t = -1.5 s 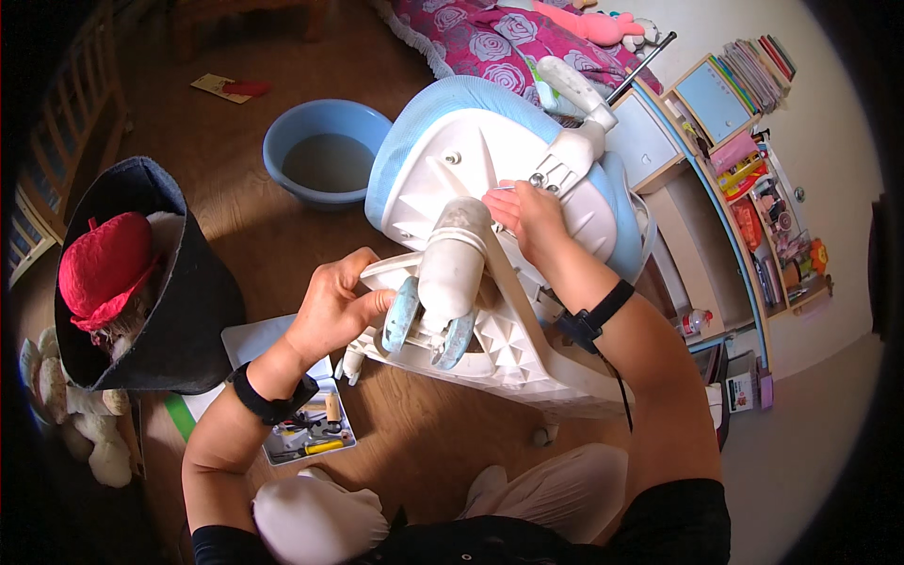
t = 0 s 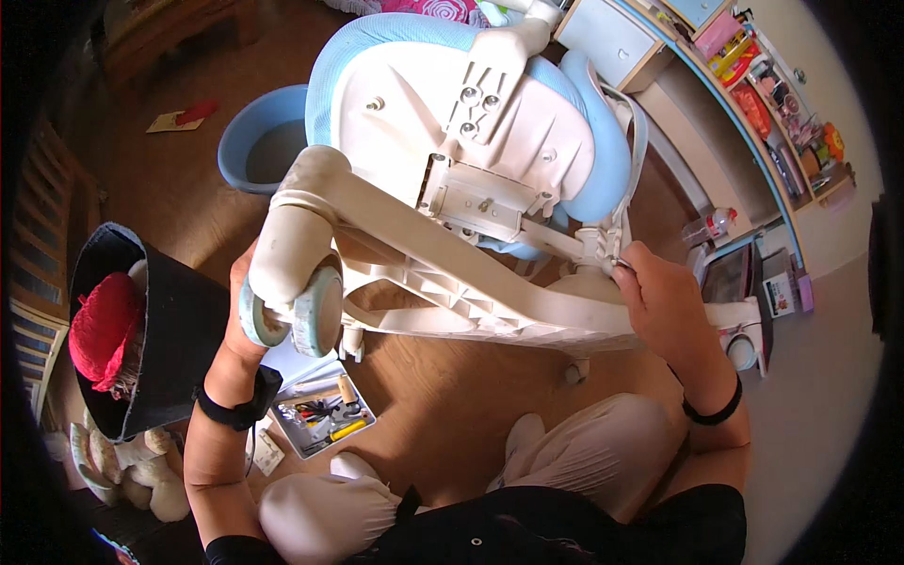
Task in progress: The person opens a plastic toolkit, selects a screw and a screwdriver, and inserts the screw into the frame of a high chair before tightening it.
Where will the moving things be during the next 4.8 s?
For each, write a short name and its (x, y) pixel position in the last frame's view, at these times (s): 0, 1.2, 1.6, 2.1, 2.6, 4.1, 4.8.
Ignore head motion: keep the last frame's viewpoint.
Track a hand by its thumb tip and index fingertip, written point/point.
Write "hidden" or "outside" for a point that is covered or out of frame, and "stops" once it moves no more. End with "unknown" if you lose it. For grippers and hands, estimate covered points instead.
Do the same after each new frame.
white and blue high chair: (480, 226) (501, 228) (492, 230) (479, 225) (467, 227) (451, 208) (453, 206)
metal hex key: (621, 263) (563, 326) (551, 328) (549, 320) (526, 227) (445, 161) (449, 163)
left hand: (316, 278)/(309, 229) (286, 298)/(277, 254) (295, 291)/(287, 249) (311, 287)/(297, 245) (320, 279)/(313, 264) (314, 265)/(316, 269) (315, 262)/(315, 263)
right hand: (620, 273)/(631, 271) (580, 339)/(579, 330) (566, 340)/(556, 328) (565, 324)/(552, 317) (551, 234)/(545, 230) (469, 172)/(457, 171) (470, 177)/(452, 173)

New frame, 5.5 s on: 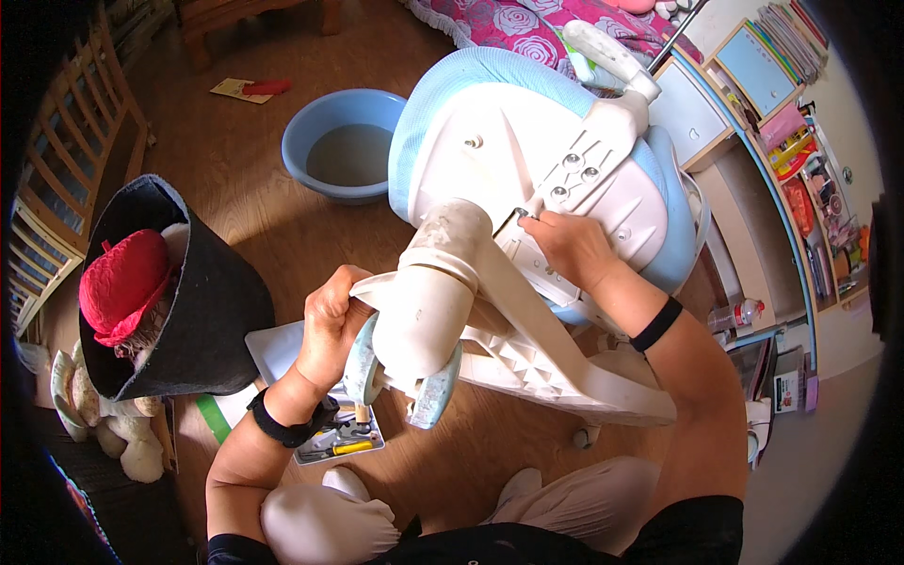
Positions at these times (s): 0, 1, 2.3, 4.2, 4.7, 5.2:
white and blue high chair: hidden (532, 266) (547, 293) (544, 281) stops
metal hex key: (527, 215) (526, 219) (541, 230) (610, 349) stops
right hand: (544, 234)/(528, 226) (544, 232)/(541, 235) (567, 235)/(565, 232) (592, 405)/(606, 370) (598, 406)/(611, 374) (593, 402)/(608, 377)

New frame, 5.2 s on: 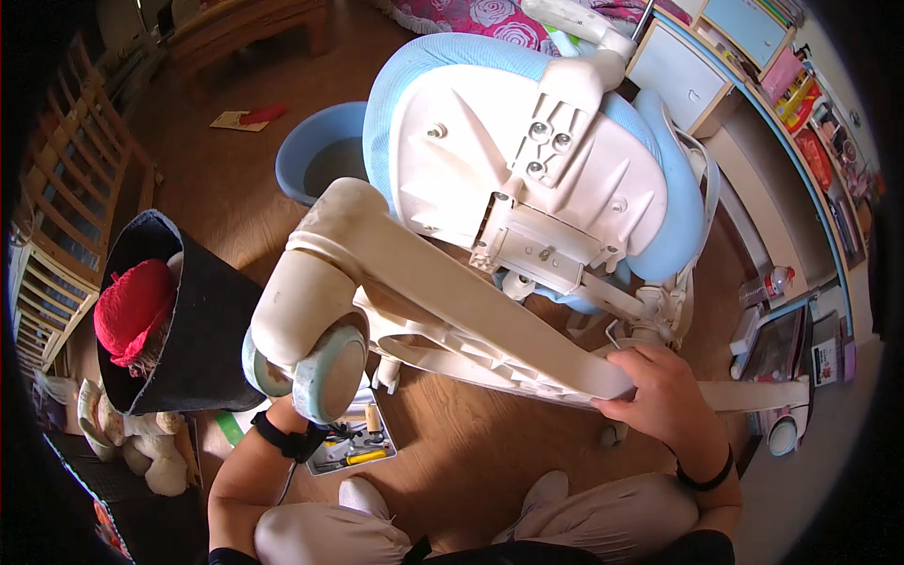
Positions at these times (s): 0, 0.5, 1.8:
left hand: (336, 324)/(331, 296) (333, 315)/(328, 290) (307, 322)/(307, 302)

